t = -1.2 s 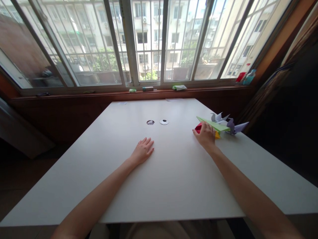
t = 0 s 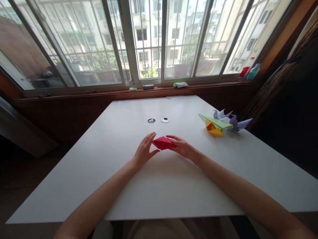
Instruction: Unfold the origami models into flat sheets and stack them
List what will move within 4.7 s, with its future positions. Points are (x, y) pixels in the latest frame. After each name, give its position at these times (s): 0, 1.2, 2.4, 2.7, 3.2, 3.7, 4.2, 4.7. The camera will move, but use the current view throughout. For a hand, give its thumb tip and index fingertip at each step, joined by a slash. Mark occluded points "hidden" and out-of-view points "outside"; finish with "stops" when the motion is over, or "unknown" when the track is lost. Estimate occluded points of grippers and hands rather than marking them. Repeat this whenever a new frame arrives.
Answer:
left hand: (159, 149)/(157, 134) (160, 149)/(156, 137) (157, 144)/(158, 137) (157, 143)/(158, 138) (156, 142)/(158, 139) (155, 143)/(158, 140) (155, 144)/(158, 140) (153, 146)/(159, 141)

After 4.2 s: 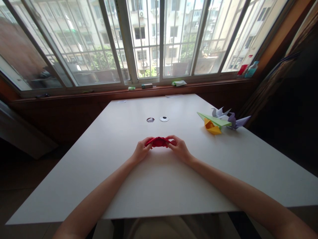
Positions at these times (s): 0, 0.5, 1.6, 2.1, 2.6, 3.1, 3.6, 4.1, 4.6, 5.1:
left hand: (153, 142)/(157, 139) (152, 145)/(157, 139) (154, 146)/(158, 139) (159, 149)/(159, 142) (159, 148)/(160, 144) (157, 143)/(160, 144) (161, 149)/(162, 146) (158, 144)/(160, 149) (158, 145)/(162, 142) (158, 153)/(164, 143)
right hand: (167, 143)/(166, 140) (171, 144)/(166, 140) (164, 148)/(163, 139) (165, 146)/(163, 144) (165, 146)/(164, 148) (165, 146)/(162, 149) (164, 146)/(161, 148) (163, 148)/(160, 150) (167, 146)/(162, 148) (166, 144)/(164, 146)

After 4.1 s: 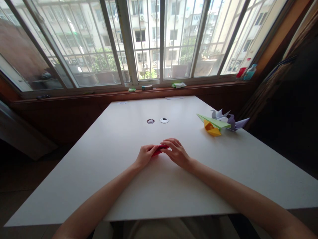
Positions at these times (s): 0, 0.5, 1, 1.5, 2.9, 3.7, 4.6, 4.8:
red origami boat: (160, 149) (160, 150) (161, 149) (160, 148) (163, 142) (162, 141) (162, 149) (161, 149)
left hand: (159, 145)/(161, 150) (158, 146)/(163, 144) (159, 154)/(164, 144) (158, 147)/(162, 145) (157, 150)/(159, 139) (161, 152)/(162, 141) (160, 148)/(158, 141) (161, 151)/(160, 144)
right hand: (164, 150)/(160, 151) (167, 148)/(162, 149) (167, 146)/(165, 147) (166, 147)/(164, 148) (165, 147)/(164, 149) (163, 146)/(163, 138) (167, 148)/(165, 152) (167, 147)/(166, 151)

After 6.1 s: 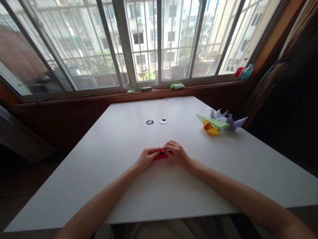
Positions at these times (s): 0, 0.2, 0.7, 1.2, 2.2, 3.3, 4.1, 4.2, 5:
red origami boat: (161, 155) (161, 154) (159, 157) (159, 157) (157, 151) (158, 149) (156, 152) (156, 151) (151, 148)
left hand: (160, 152)/(165, 150) (160, 150)/(163, 148) (158, 152)/(160, 150) (161, 153)/(163, 152) (158, 155)/(162, 148) (160, 155)/(162, 146) (157, 153)/(160, 150) (158, 153)/(160, 150) (149, 145)/(157, 146)
right hand: (163, 149)/(163, 153) (164, 148)/(163, 150) (160, 158)/(159, 154) (161, 155)/(162, 156) (161, 156)/(161, 158) (164, 147)/(161, 145) (163, 151)/(162, 149) (163, 151)/(162, 149) (161, 150)/(162, 152)

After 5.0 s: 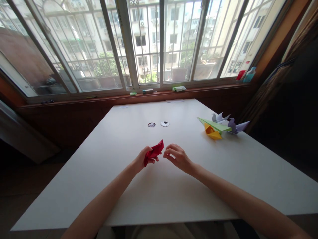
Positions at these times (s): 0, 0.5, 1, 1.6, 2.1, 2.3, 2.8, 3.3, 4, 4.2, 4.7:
red origami boat: (154, 152) (158, 150) (156, 153) (156, 155) (159, 152) (160, 152) (162, 150) (155, 144) (161, 150) (162, 151) (164, 148)
left hand: (153, 149)/(160, 151) (159, 153)/(161, 148) unknown
right hand: (164, 155)/(165, 156) (163, 153)/(164, 153) (163, 156)/(165, 157) (165, 156)/(163, 153) (163, 156)/(160, 150) (161, 158)/(160, 149) (166, 153)/(166, 153) (164, 156)/(160, 153) stops

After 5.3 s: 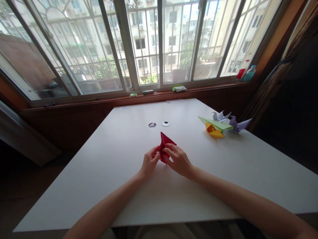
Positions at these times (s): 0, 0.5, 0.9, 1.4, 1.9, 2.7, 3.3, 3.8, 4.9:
red origami boat: (166, 147) (165, 143) (162, 152) stops
left hand: (161, 152)/(163, 146) (164, 154)/(160, 143) (158, 150)/(160, 147) (161, 154)/(164, 150) (158, 153)/(162, 149) (159, 154)/(164, 152) stops
right hand: (165, 154)/(162, 152) (167, 151)/(163, 147) (168, 148)/(165, 152) (165, 152)/(169, 155) (166, 150)/(168, 154) (169, 153)/(165, 154) (165, 150)/(165, 155) (166, 150)/(169, 158) (168, 153)/(169, 157)

